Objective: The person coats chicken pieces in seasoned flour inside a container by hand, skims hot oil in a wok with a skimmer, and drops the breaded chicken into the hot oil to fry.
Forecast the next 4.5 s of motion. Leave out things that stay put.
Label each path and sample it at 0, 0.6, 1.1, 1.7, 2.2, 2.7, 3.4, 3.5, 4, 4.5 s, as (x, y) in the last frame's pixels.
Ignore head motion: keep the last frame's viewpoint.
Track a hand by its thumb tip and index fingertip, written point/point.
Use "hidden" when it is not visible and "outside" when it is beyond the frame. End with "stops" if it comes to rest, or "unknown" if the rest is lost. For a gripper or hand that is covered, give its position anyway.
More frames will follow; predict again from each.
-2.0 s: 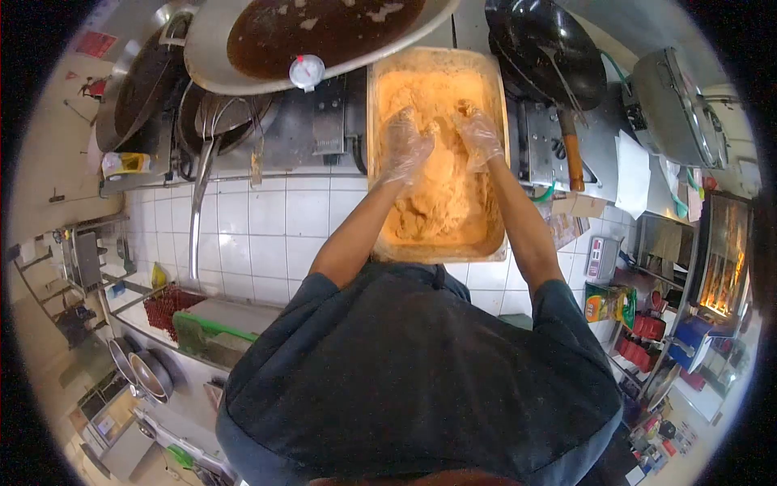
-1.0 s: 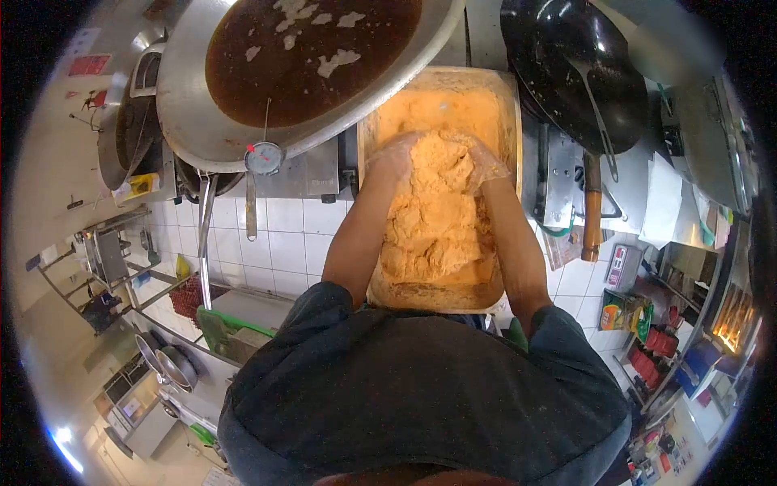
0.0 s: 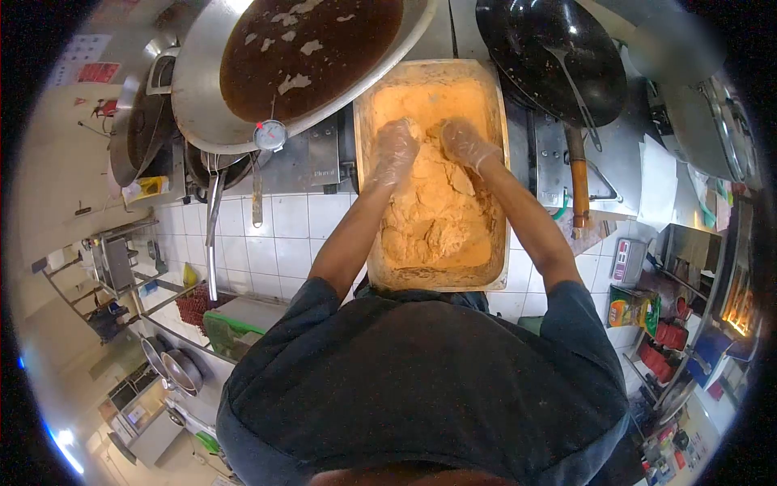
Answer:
breaded chicken handful: (410, 129) (427, 128) (372, 67) (276, 39) (265, 45) hidden hidden hidden hidden hidden
breaded chicken handful: (447, 134) (480, 130) (454, 32) (323, 16) (306, 32) hidden hidden hidden hidden hidden
breaded chicken handful: hidden hidden hidden hidden hidden hidden hidden hidden (392, 198) (401, 158)
breaded chicken handful: hidden hidden hidden hidden hidden hidden hidden (398, 137) (393, 140) (454, 143)
left hand: (413, 139)/(405, 128) (435, 140)/(440, 124) (383, 42)/(368, 16) (276, 16)/(280, 10) (244, 2)/outside (426, 219)/(411, 207) (414, 210)/(404, 208) (419, 208)/(407, 201) (413, 202)/(407, 193) (413, 175)/(406, 169)
right hand: (451, 140)/(446, 128) (475, 137)/(479, 134) (444, 28)/(443, 10) outside outside (414, 173)/(420, 146) (411, 146)/(406, 136) (398, 148)/(392, 140) (401, 144)/(393, 141) (461, 142)/(462, 138)

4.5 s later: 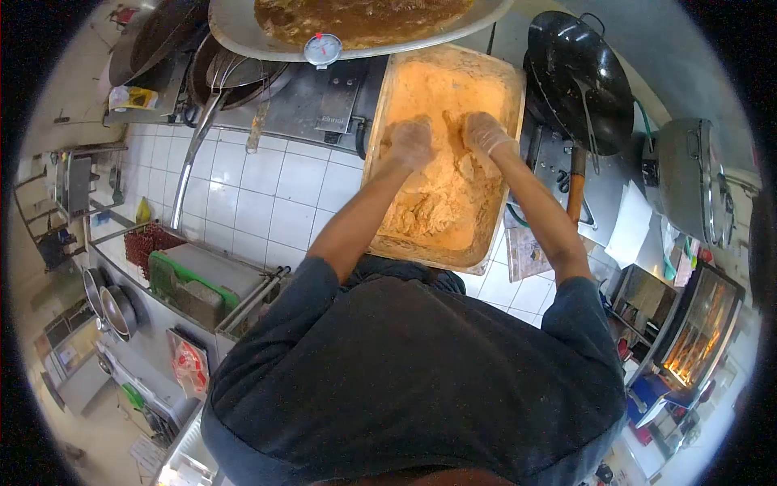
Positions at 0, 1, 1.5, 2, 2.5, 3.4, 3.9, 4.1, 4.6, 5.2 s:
breaded chicken handful: (419, 125) (487, 95) outside outside hidden hidden hidden hidden hidden hidden
breaded chicken handful: (467, 129) (516, 108) outside outside hidden hidden hidden hidden hidden hidden
left hand: (426, 144)/(420, 137) (484, 102)/(477, 81) outside outside unknown
right hand: (475, 131)/(476, 128) (510, 91)/(520, 105) outside outside outside (462, 145)/(468, 140) (472, 135)/(456, 132) (469, 132)/(449, 128) (453, 151)/(445, 148) (461, 157)/(472, 158)

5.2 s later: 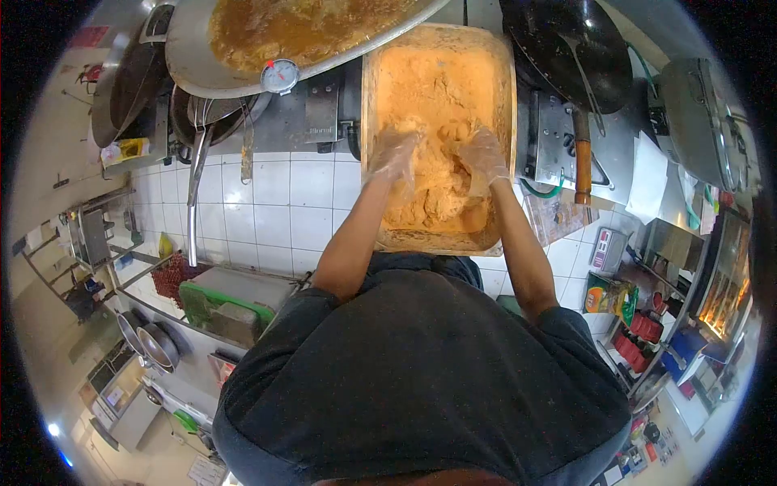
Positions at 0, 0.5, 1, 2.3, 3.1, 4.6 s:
breaded chicken handful: (409, 128) (411, 121) (396, 137) (263, 0) (236, 13) hidden
breaded chicken handful: (464, 136) (469, 110) (468, 113) outside outside hidden
left hand: (418, 136)/(417, 137) (431, 139)/(425, 115) (398, 139)/(396, 145) outside outside (428, 136)/(424, 144)
right hand: (459, 141)/(470, 139) (474, 101)/(481, 106) (468, 116)/(470, 113) outside outside (456, 131)/(443, 136)

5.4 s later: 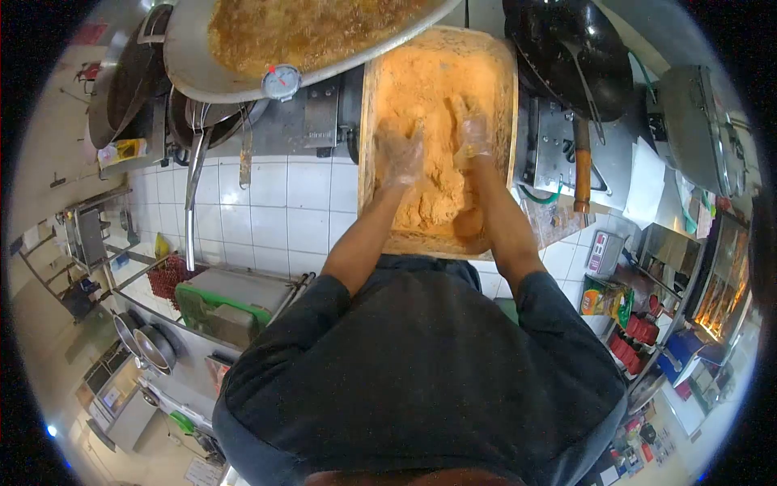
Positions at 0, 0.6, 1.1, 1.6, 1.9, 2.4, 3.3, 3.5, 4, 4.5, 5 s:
breaded chicken handful: hidden hidden hidden (423, 154) (422, 144) (411, 134) (422, 135) (423, 145) (457, 104) (454, 111) (413, 129)
large breaded chicken handful: hidden hidden hidden (444, 170) (468, 141) (463, 160) (455, 161) (447, 164) (441, 170) (459, 163) (473, 145)
left hand: (409, 142)/(404, 129) (422, 114)/(409, 109) (415, 139)/(399, 143) (431, 138)/(424, 145) (418, 130)/(412, 133) (423, 147)/(415, 138) (431, 148)/(426, 127) (441, 159)/(436, 135) (473, 118)/(475, 112) (462, 118)/(466, 113) (435, 135)/(436, 130)
right hand: (456, 115)/(463, 98) (456, 135)/(454, 131) (468, 152)/(473, 153) (454, 154)/(443, 146) (462, 158)/(456, 160) (455, 160)/(466, 164) (454, 165)/(467, 156) (441, 170)/(438, 159) (441, 172)/(451, 167) (463, 163)/(473, 154) (465, 153)/(470, 136)

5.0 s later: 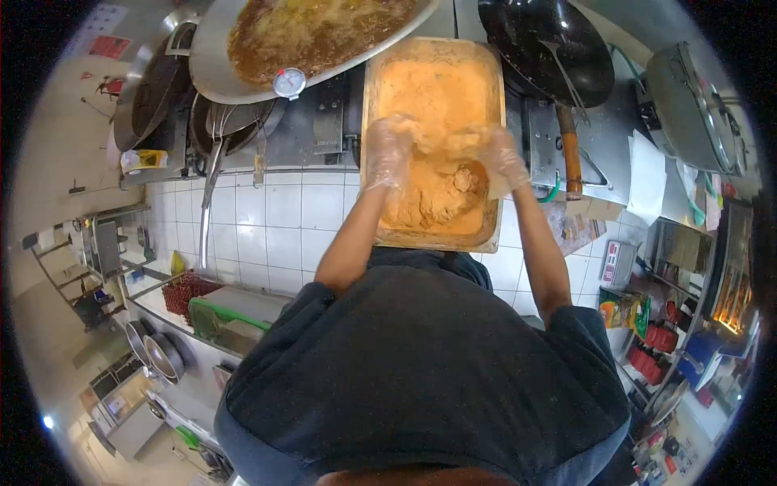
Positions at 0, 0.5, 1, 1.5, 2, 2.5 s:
breaded chicken handful: (407, 128) (415, 40) outside (249, 14) (227, 33) hidden
large breaded chicken handful: (466, 143) (500, 51) outside outside outside hidden
left hand: (425, 128)/(426, 124) (410, 60)/(411, 27) outside (243, 8)/outside outside (430, 150)/(403, 121)
right hand: (458, 149)/(462, 133) (517, 38)/(493, 14) outside outside outside (445, 152)/(460, 149)

